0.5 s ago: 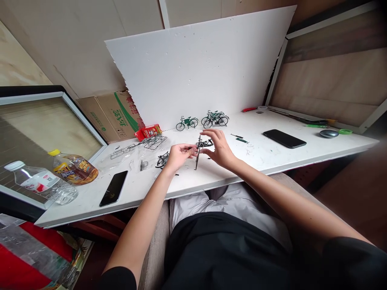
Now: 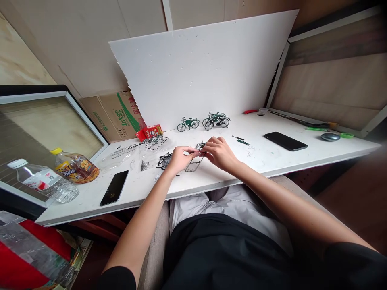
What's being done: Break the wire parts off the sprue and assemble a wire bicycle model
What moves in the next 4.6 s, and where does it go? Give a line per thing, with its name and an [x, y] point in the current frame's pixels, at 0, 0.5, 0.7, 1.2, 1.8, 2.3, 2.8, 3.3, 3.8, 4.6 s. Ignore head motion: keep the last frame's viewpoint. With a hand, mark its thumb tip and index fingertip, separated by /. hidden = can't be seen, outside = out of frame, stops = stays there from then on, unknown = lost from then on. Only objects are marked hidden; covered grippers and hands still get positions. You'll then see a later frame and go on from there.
black wire frame part: [195, 162] [195, 161] [195, 161] [194, 160] [194, 161] [196, 149] [201, 149] [203, 146] [201, 162] [195, 163]
left hand: [200, 152]/[199, 153] [202, 156]/[201, 157] [200, 154]/[198, 155] [200, 150]/[197, 152] [204, 152]/[200, 155] [198, 145]/[199, 147] [202, 144]/[205, 145] [202, 147]/[205, 146] [201, 142]/[209, 150] [201, 146]/[206, 153]
right hand: [201, 153]/[201, 154] [205, 155]/[203, 160] [205, 153]/[202, 157] [208, 154]/[204, 157] [209, 155]/[204, 158] [211, 148]/[201, 146] [205, 145]/[201, 144] [210, 144]/[207, 147] [206, 154]/[201, 153] [201, 156]/[202, 159]

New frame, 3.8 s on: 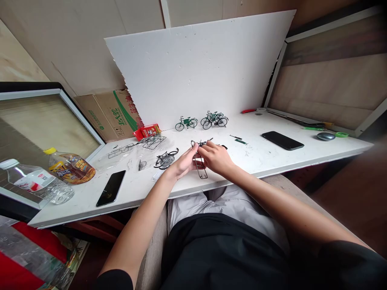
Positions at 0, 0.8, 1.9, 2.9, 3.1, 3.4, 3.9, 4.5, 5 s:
black wire frame part: [200, 162] [193, 162] [197, 151] [196, 145] [197, 145] [196, 146] [194, 147] [193, 150] [193, 152]
left hand: [199, 142]/[207, 150] [199, 145]/[204, 152] [191, 158]/[201, 150] [194, 142]/[201, 142] [196, 143]/[201, 143] [196, 142]/[199, 144] [188, 136]/[195, 144] [189, 140]/[189, 146] [191, 142]/[190, 147]
right hand: [204, 154]/[199, 153] [199, 156]/[200, 159] [199, 155]/[200, 162] [193, 150]/[195, 155] [194, 149]/[201, 158] [196, 151]/[197, 156] [199, 152]/[197, 158] [199, 156]/[195, 161] [205, 158]/[196, 162]

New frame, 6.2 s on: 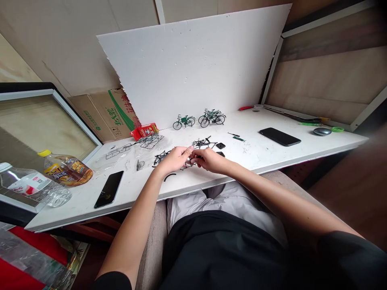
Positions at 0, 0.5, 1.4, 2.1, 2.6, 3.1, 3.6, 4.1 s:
black wire frame part: [189, 161] [188, 157] [191, 156] [196, 149] [198, 145] [199, 142] [195, 146] [195, 143]
right hand: [199, 160]/[193, 162] [199, 158]/[188, 159] [197, 154]/[194, 160] [194, 155]/[196, 158] [199, 153]/[199, 156] [199, 152]/[197, 154] [201, 157]/[199, 162] [202, 156]/[197, 161]

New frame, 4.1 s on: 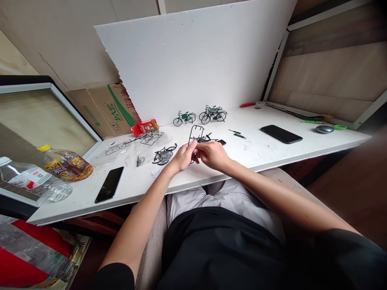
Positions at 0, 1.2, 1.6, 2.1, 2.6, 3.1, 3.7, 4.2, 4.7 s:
right hand: [202, 153]/[197, 158] [198, 154]/[198, 161] [198, 156]/[199, 163] [198, 155]/[198, 161] [194, 149]/[195, 153] [193, 149]/[197, 154] [193, 153]/[198, 160] stops

